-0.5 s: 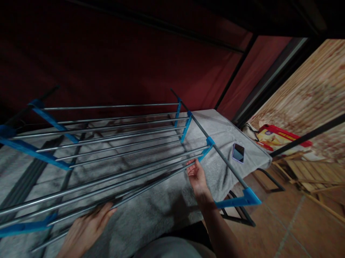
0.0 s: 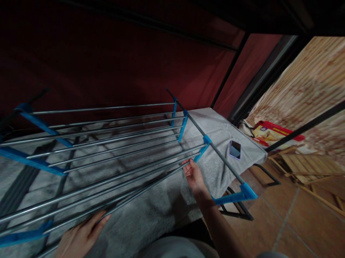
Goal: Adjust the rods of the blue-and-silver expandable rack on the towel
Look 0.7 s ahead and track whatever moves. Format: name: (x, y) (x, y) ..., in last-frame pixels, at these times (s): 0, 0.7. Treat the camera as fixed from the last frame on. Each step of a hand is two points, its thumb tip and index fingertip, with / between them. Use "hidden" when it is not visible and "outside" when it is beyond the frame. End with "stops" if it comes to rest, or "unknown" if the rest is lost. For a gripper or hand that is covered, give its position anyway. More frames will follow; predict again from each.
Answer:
left hand: (97, 226)/(107, 217) (106, 222)/(113, 214)
right hand: (191, 160)/(190, 160) (191, 166)/(191, 167)

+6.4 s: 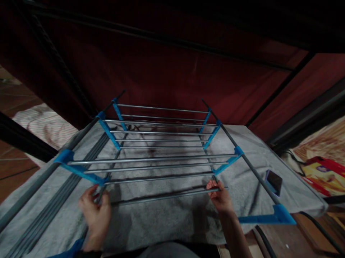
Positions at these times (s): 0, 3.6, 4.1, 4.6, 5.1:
silver metal rod: (164, 196) (164, 207) (165, 219) (166, 225) (161, 225)
right hand: (215, 179)/(215, 184) (213, 199)/(212, 201) (216, 212)/(216, 216) (218, 217)/(216, 219) (219, 218)/(217, 221)

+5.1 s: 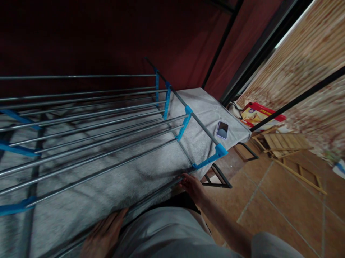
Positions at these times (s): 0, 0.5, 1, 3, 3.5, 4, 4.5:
blue-and-silver rack: (107, 127) (107, 127) (107, 127) (107, 127) (114, 143) stops
silver metal rod: (132, 206) (131, 205) (131, 207) hidden (144, 203) stops
left hand: (117, 227)/(126, 211) (122, 222)/(128, 208) (121, 223)/(129, 209) outside outside outside outside

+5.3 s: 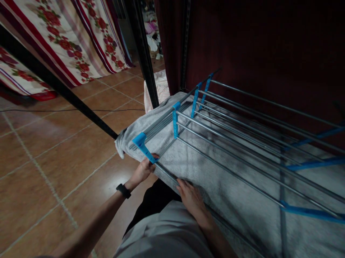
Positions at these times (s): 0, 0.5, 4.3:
blue-and-silver rack: (229, 143) (229, 143) (225, 131)
right hand: (179, 187)/(175, 181) (179, 187)/(175, 180) outside/(285, 247)

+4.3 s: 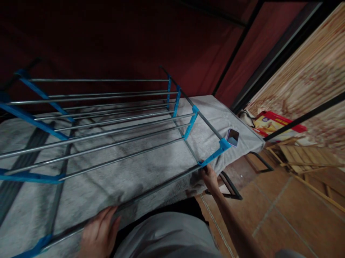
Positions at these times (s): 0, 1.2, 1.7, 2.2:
blue-and-silver rack: (128, 129) (126, 128) (131, 136) (125, 137)
silver metal rod: hidden (132, 199) (143, 196) (143, 196)
right hand: (203, 171)/(200, 164) (201, 171)/(199, 164) (202, 156)/(201, 154) (202, 157)/(199, 153)

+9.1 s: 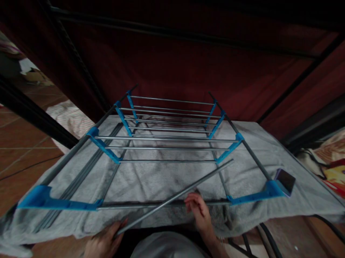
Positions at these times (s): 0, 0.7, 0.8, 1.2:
silver metal rod: (174, 199) (182, 183) (183, 181) (182, 179)
left hand: (120, 230)/(127, 222) (143, 189)/(145, 190) (144, 185)/(146, 187) (147, 183)/(152, 181)
right hand: (192, 202)/(188, 199) (213, 179)/(212, 177) (211, 178)/(210, 177) (205, 177)/(205, 176)

